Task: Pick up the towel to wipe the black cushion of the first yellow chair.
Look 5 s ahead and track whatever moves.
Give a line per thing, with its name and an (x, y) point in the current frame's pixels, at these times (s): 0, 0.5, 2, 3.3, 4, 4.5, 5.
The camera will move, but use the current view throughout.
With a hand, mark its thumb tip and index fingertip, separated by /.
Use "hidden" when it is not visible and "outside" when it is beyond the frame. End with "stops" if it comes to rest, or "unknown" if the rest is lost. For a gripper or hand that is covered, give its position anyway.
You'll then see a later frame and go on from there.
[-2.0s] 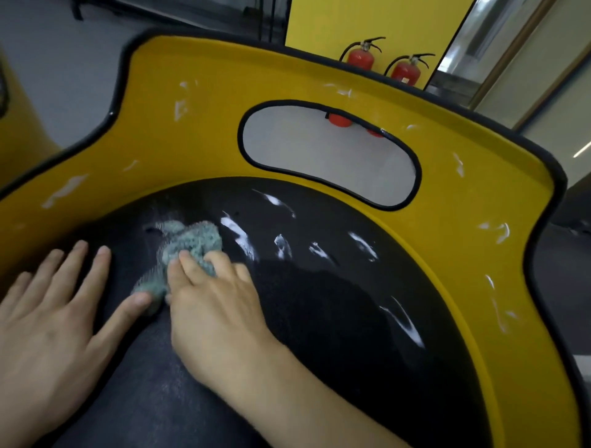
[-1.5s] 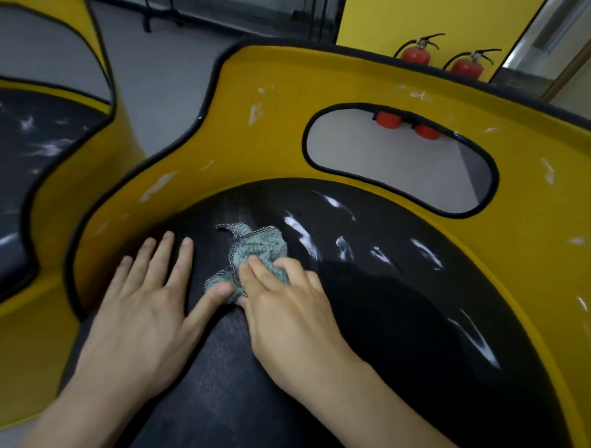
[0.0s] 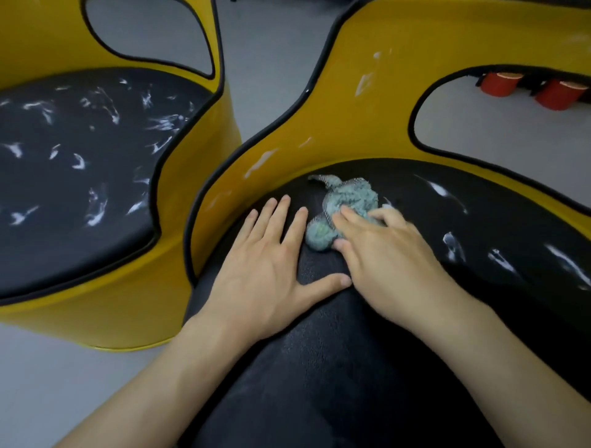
green towel: (344, 209) (335, 194) (337, 211) (334, 231) (346, 232) (356, 247) (337, 224)
left hand: (350, 275)/(305, 197) (349, 271)/(296, 217) (350, 282)/(291, 211) (350, 285)/(292, 210) (350, 283)/(291, 211) (352, 283)/(294, 197) (353, 283)/(295, 197)
right hand: (335, 241)/(331, 214) (333, 220)/(333, 206) (338, 239)/(331, 219) (331, 266)/(335, 239) (351, 248)/(349, 242) (355, 274)/(351, 259) (341, 262)/(338, 239)

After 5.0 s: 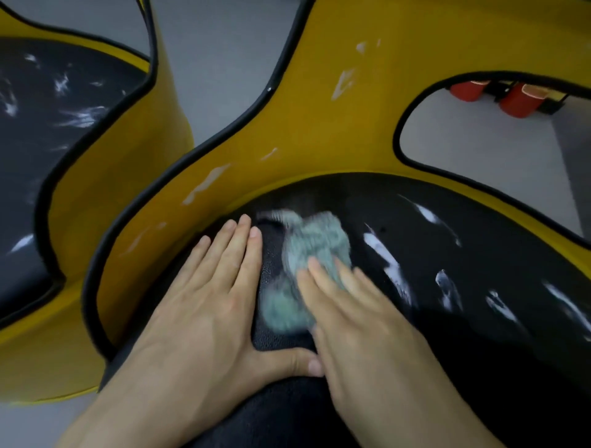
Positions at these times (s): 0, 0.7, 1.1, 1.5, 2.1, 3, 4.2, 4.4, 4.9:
green towel: (309, 261) (302, 256) (306, 239) (301, 199) (328, 275) (338, 292) (287, 215) (315, 282) (279, 227)
left hand: (331, 361)/(256, 225) (327, 359)/(256, 234) (323, 360)/(255, 239) (326, 354)/(254, 240) (325, 353)/(251, 248) (322, 372)/(255, 251) (316, 367)/(242, 251) (316, 374)/(238, 253) (310, 362)/(244, 243)
right hand: (314, 317)/(311, 278) (317, 302)/(305, 266) (313, 289)/(306, 259) (302, 231)/(294, 192) (336, 303)/(336, 247) (328, 332)/(320, 285) (270, 231)/(275, 192) (299, 304)/(298, 264) (263, 250)/(262, 206)

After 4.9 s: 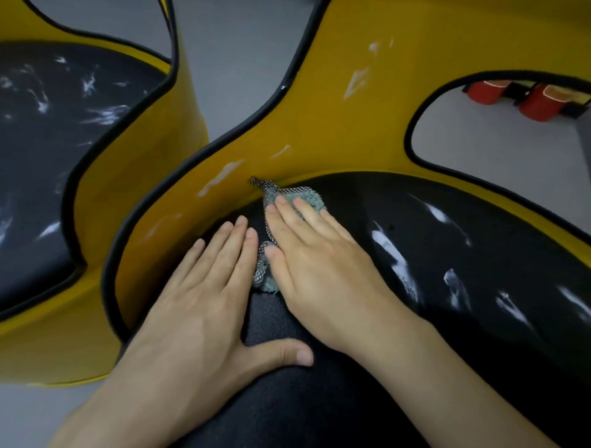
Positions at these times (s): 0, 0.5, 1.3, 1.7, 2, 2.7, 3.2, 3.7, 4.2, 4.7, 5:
green towel: (288, 222) (318, 210) (324, 239) (420, 378) (411, 310) (414, 338) (415, 281) (407, 252) (396, 237) (387, 256) (388, 258)
left hand: (314, 353)/(254, 237) (316, 355)/(252, 244) (300, 313)/(258, 234) (335, 320)/(290, 238) (368, 293)/(339, 214) (375, 289)/(352, 214) (374, 266)/(361, 203) (359, 255)/(354, 207) (350, 248)/(345, 203) (362, 246)/(347, 195) (376, 259)/(351, 193)
right hand: (273, 244)/(272, 202) (298, 221)/(307, 182) (287, 250)/(310, 200) (378, 420)/(380, 354) (367, 345)/(403, 289) (361, 367)/(404, 314) (375, 310)/(410, 264) (366, 274)/(401, 235) (361, 258)/(388, 208) (357, 282)/(374, 233) (352, 296)/(376, 237)

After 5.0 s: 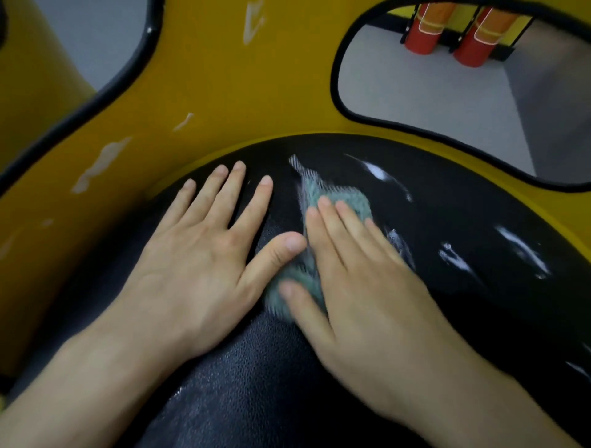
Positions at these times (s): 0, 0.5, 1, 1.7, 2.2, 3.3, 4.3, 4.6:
green towel: (323, 229) (312, 181) (298, 176) (298, 184) (303, 193) (329, 259) (293, 170) (325, 295)
left hand: (296, 235)/(274, 161) (287, 238)/(271, 163) (282, 232)/(263, 153) (283, 230)/(265, 155) (284, 233)/(266, 158) (263, 211)/(257, 148) (267, 217)/(256, 157) (269, 218)/(255, 153)
right hand: (285, 279)/(311, 207) (279, 202)/(299, 151) (269, 208)/(285, 147) (270, 210)/(285, 161) (273, 222)/(286, 167) (298, 279)/(316, 251) (264, 192)/(276, 149) (295, 325)/(307, 285)

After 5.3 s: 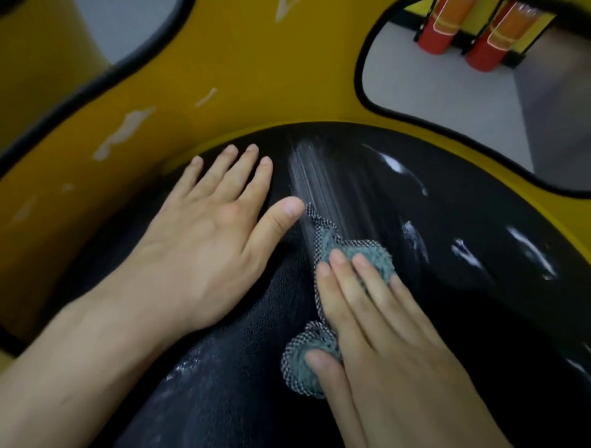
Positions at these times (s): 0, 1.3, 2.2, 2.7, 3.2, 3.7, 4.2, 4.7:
green towel: (340, 291) (340, 235) (337, 212) (333, 201) (328, 189) (324, 160) (324, 159) (317, 152)
left hand: (297, 198)/(274, 141) (284, 206)/(271, 151) (285, 206)/(273, 150) (282, 204)/(272, 148) (277, 204)/(271, 149) (288, 207)/(272, 151) (324, 291)/(255, 140) (327, 290)/(259, 140)
right hand: (306, 340)/(318, 272) (307, 265)/(327, 209) (305, 244)/(323, 191) (303, 237)/(319, 183) (299, 224)/(314, 174) (298, 183)/(310, 140) (304, 176)/(311, 129) (293, 165)/(308, 118)

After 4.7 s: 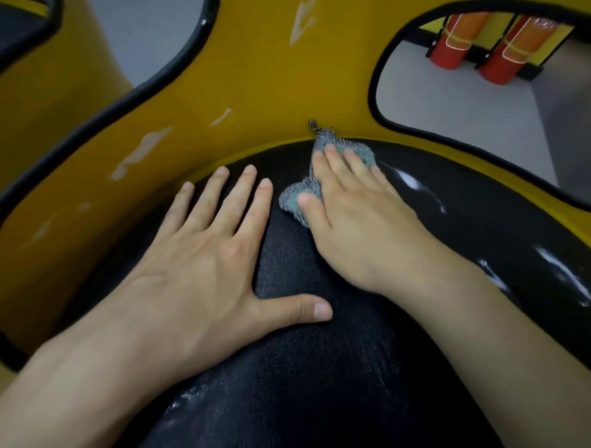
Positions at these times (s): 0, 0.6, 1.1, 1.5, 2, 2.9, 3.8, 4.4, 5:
green towel: (331, 170) (328, 163) (327, 171) (364, 205) (327, 231) (311, 166) (295, 216) (286, 205) (275, 162)
left hand: (341, 318)/(272, 159) (342, 314)/(275, 167) (327, 262)/(285, 163) (289, 206)/(278, 148) (292, 210)/(283, 148) (290, 207)/(279, 142) (304, 304)/(247, 163) (294, 302)/(225, 210) (294, 302)/(218, 209)
right hand: (306, 183)/(321, 136) (301, 177)/(321, 134) (301, 188)/(315, 140) (369, 168)/(353, 161) (320, 276)/(324, 223) (318, 182)/(317, 136) (308, 262)/(295, 197) (300, 253)/(286, 193) (279, 189)/(276, 143)

